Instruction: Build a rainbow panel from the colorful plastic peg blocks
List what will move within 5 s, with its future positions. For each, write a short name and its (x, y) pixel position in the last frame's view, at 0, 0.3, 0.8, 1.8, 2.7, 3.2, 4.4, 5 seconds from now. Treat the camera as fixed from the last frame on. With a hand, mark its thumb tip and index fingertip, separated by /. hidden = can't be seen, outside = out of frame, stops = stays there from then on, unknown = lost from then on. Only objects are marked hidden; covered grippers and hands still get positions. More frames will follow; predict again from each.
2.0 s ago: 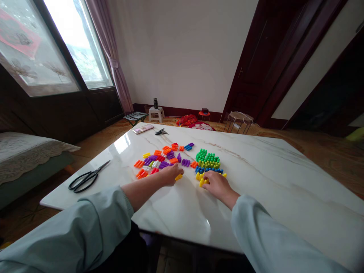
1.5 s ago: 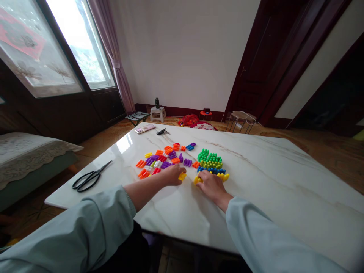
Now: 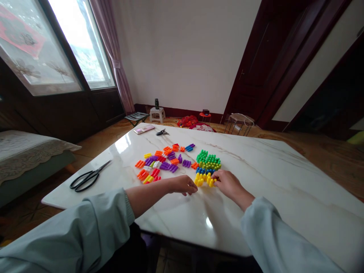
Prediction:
yellow peg block: (148, 155) (148, 155) (148, 155) (152, 159) (163, 157) (171, 156) hidden hidden
purple peg block: hidden hidden hidden hidden hidden hidden (206, 169) (202, 189)
left hand: (196, 193)/(198, 192) (197, 192)/(199, 187) (186, 177)/(190, 177) (148, 162)/(154, 157) (154, 163)/(155, 156) (171, 158)/(172, 156) (199, 172)/(193, 176) (186, 176)/(175, 174)
right hand: (217, 181)/(212, 180) (213, 182)/(207, 182) (211, 178)/(206, 176) (205, 178)/(203, 179) (202, 180)/(201, 181) (199, 177)/(196, 174) (199, 169)/(201, 166) (198, 189)/(196, 186)

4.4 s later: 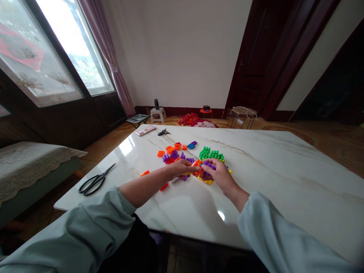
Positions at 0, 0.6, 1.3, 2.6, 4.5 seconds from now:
yellow peg block: hidden hidden (188, 168) (203, 172) hidden
purple peg block: (209, 165) (206, 185) hidden hidden hidden
left hand: (202, 169)/(197, 173) (189, 174)/(178, 173) (190, 154)/(193, 164) (201, 169)/(201, 165) (162, 185)/(166, 176)
right hand: (202, 166)/(204, 163) (202, 186)/(201, 183) (198, 176)/(192, 167) (198, 169)/(197, 170) (213, 172)/(212, 175)

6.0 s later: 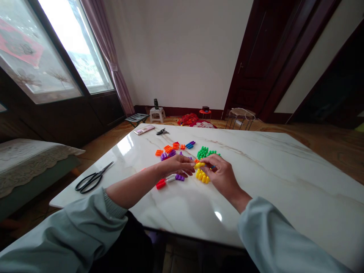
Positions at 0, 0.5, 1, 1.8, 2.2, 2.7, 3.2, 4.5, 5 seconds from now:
yellow peg block: (200, 165) (225, 177) (221, 174) hidden hidden hidden hidden hidden hidden
orange peg block: (159, 153) (159, 153) (159, 153) hidden hidden (204, 163) (206, 167) (223, 187) (207, 187)
left hand: (197, 166)/(197, 169) (181, 163)/(181, 162) (165, 169)/(172, 166) (169, 152)/(171, 147) (173, 149)/(173, 150) (205, 166)/(201, 163) (210, 177)/(207, 168) (201, 170)/(200, 167) (195, 166)/(194, 164)
right hand: (202, 165)/(201, 164) (231, 178)/(227, 176) (228, 176)/(223, 173) (215, 170)/(213, 172) (216, 170)/(214, 172) (209, 166)/(208, 157) (205, 170)/(206, 161) (224, 189)/(225, 187) (208, 188)/(208, 187)

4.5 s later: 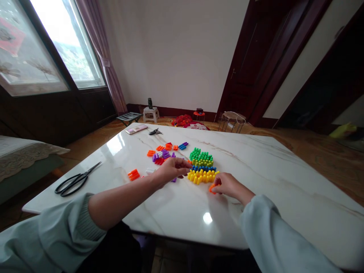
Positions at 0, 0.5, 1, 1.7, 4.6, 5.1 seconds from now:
orange peg block: (213, 188) (198, 188) (196, 184) (195, 179) stops
left hand: (192, 171)/(191, 168) (187, 167)/(186, 165) (192, 194)/(188, 165) (198, 186)/(191, 161) unknown
right hand: (214, 190)/(215, 188) (199, 189)/(199, 188) (207, 178)/(212, 165) (205, 182)/(211, 172) (211, 177)/(214, 166) (211, 178)/(213, 166)

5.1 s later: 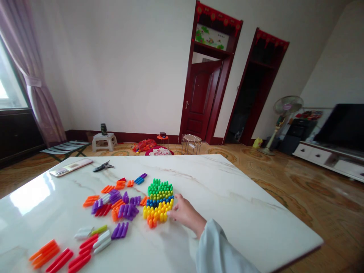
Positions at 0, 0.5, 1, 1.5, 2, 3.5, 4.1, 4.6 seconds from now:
orange peg block: (152, 222) (152, 222) (152, 222) (152, 222) (152, 222) (150, 226) (146, 222) (144, 222)
orange peg block: (107, 189) (107, 189) (117, 187) (127, 185) (146, 202) (162, 223) (155, 223) (155, 224)
right hand: (169, 216)/(172, 198) (166, 212)/(166, 201) (162, 221)/(159, 217) (164, 217)/(161, 214) (147, 208)/(146, 196) (167, 224)/(169, 225) (162, 221)/(163, 227) (163, 222)/(165, 228)

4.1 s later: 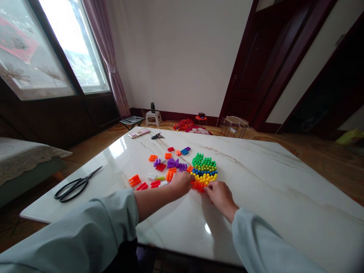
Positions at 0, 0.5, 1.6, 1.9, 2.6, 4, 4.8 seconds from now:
orange peg block: (153, 158) (153, 158) (153, 165) (162, 166) (201, 171) (213, 189) (211, 189)
left hand: (190, 184)/(194, 183) (172, 167)/(177, 161) (153, 168)/(153, 165) unknown
right hand: (206, 188)/(207, 193) (209, 189)/(210, 194) (202, 187)/(202, 191) (200, 187)/(200, 190) (205, 170)/(204, 168) (216, 191)/(216, 186) (223, 190)/(224, 189)

